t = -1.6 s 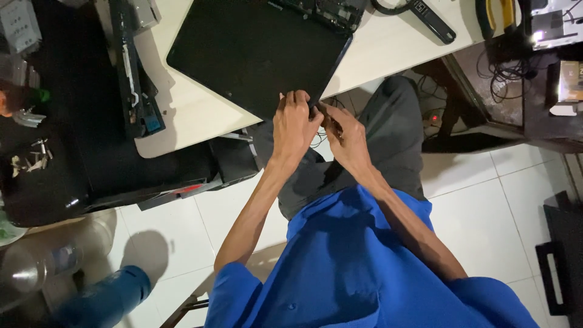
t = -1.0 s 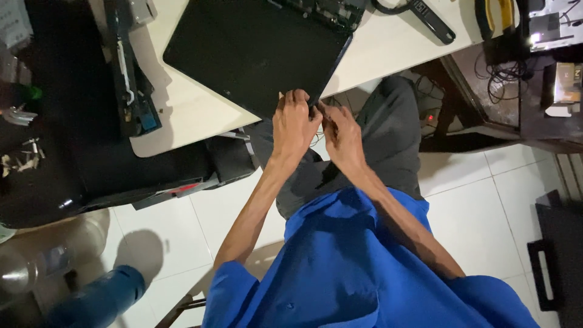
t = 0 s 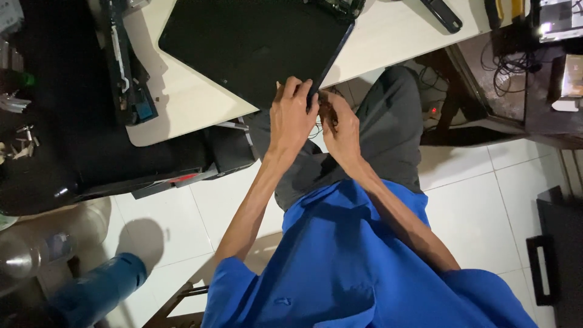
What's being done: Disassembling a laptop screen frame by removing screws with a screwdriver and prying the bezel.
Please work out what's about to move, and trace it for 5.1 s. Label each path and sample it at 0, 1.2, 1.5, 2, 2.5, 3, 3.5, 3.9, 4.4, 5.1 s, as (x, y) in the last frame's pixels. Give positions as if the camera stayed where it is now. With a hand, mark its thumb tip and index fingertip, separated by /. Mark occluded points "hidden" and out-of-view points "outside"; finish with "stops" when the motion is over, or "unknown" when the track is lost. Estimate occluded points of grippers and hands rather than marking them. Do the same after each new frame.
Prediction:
black open laptop: (261, 36) (264, 35) (263, 36) (264, 37) (264, 37) (263, 30) (267, 20) (269, 21) (265, 26) (265, 29)
small red-handled screwdriver: (327, 109) (337, 96) (338, 96) (338, 96) (339, 92) (341, 87) (344, 80) (336, 88) (339, 84) (342, 85)
left hand: (314, 95)/(311, 83) (316, 94)/(308, 88) (316, 92)/(308, 88) (318, 89)/(306, 84) (318, 90)/(307, 79) (321, 87)/(310, 74) (312, 86)/(307, 65) (324, 81)/(314, 65) (318, 85)/(317, 72) (324, 81)/(316, 67)
right hand: (327, 110)/(317, 98) (339, 100)/(330, 88) (341, 102)/(332, 90) (339, 101)/(333, 88) (342, 97)/(333, 77) (341, 90)/(332, 85) (342, 82)/(333, 81) (341, 94)/(331, 80) (341, 90)/(335, 85) (344, 90)/(335, 83)

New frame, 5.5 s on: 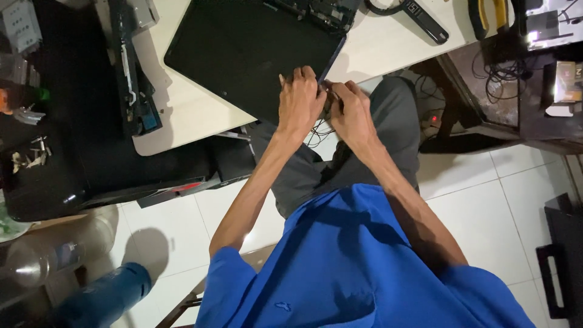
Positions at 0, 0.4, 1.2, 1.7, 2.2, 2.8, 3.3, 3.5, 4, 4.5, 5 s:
small red-handled screwdriver: (333, 95) (336, 83) (338, 82) (343, 72) (345, 77) (347, 66) (344, 71) (344, 69) (348, 61) (350, 68) (345, 71)
left hand: (318, 88)/(310, 76) (307, 93)/(308, 75) (319, 77)/(315, 69) (312, 69)/(314, 67) (328, 74)/(316, 61) (315, 63)/(318, 63) (314, 70)/(319, 60) (317, 68)/(319, 58) (313, 64)/(319, 59) (316, 67)/(321, 59) (314, 75)/(316, 62)
right hand: (335, 100)/(328, 93) (341, 85)/(331, 85) (348, 88)/(331, 80) (349, 78)/(350, 83) (351, 84)/(338, 83) (354, 73)/(358, 76) (354, 82)/(343, 79) (353, 80)/(346, 78) (357, 67)/(356, 74) (359, 75)/(351, 76) (353, 75)/(341, 75)

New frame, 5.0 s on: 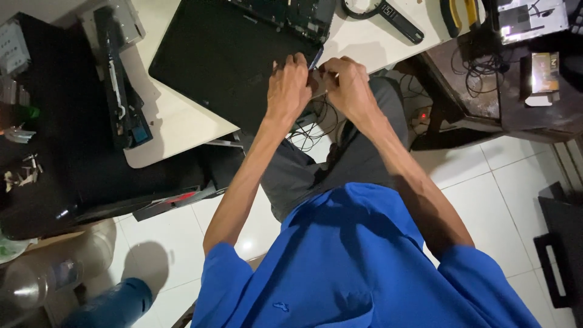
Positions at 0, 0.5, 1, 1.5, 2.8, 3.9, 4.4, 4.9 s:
black open laptop: (243, 49) (238, 58) stops
small red-handled screwdriver: (327, 74) (313, 94) (312, 99) (312, 99) (312, 97) (319, 87) (319, 88) (324, 76)
left hand: (299, 80)/(300, 67) (297, 93)/(290, 78) (296, 91)/(289, 81) (301, 88)/(290, 78) (300, 86)/(290, 82) (301, 84)/(292, 76) (305, 82)/(293, 76) (286, 83)/(293, 73)
right hand: (335, 77)/(324, 78) (320, 100)/(307, 85) (317, 104)/(307, 98) (315, 101)/(309, 101) (315, 101)/(307, 83) (322, 89)/(311, 81) (325, 92)/(312, 79) (320, 79)/(316, 85)

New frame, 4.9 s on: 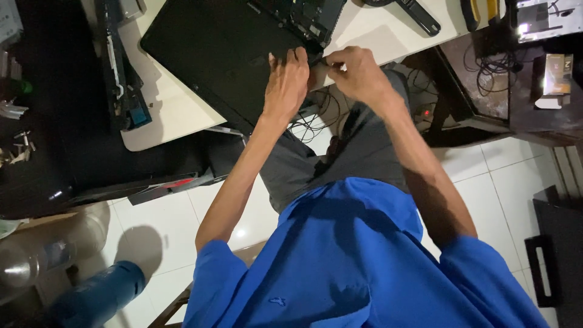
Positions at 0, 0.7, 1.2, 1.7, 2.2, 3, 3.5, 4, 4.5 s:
small red-handled screwdriver: (335, 66) (335, 66) (338, 58) (352, 62) (352, 31) (344, 33) outside outside outside
left hand: (294, 71)/(302, 60) (312, 68)/(304, 61) (294, 67)/(303, 62) (315, 67)/(301, 67) (308, 81)/(301, 64) (302, 85)/(304, 59) (299, 87)/(303, 62) (305, 89)/(302, 61) (286, 71)/(284, 67)
right hand: (331, 68)/(327, 74) (338, 71)/(324, 65) (335, 60)/(328, 59) (344, 61)/(338, 66) (326, 36)/(338, 38) (320, 34)/(342, 50) outside outside/(368, 0) outside/(367, 5)

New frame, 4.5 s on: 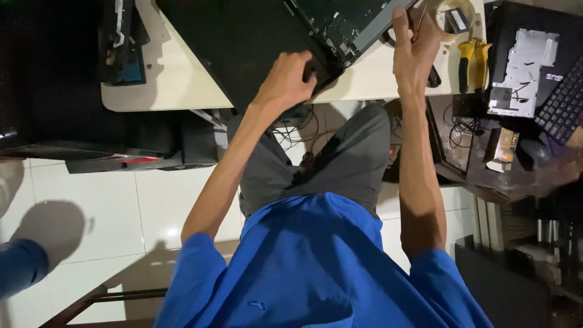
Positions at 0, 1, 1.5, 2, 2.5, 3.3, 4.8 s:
black open laptop: (281, 38) (289, 24) (283, 29) (280, 30) (284, 31) (282, 36) (308, 16)
small red-handled screwdriver: (418, 27) (304, 29) (355, 23) hidden hidden hidden (357, 112)
left hand: (314, 75)/(311, 71) (318, 96)/(314, 76) (320, 94)/(317, 70) (289, 75)/(297, 75) (296, 51)/(303, 32) (285, 44)/(306, 18) outside
right hand: (397, 20)/(413, 41) (319, 33)/(318, 35) (367, 10)/(360, 15) (346, 27)/(355, 26) (352, 29)/(359, 28) (359, 39)/(359, 28) (340, 109)/(342, 100)

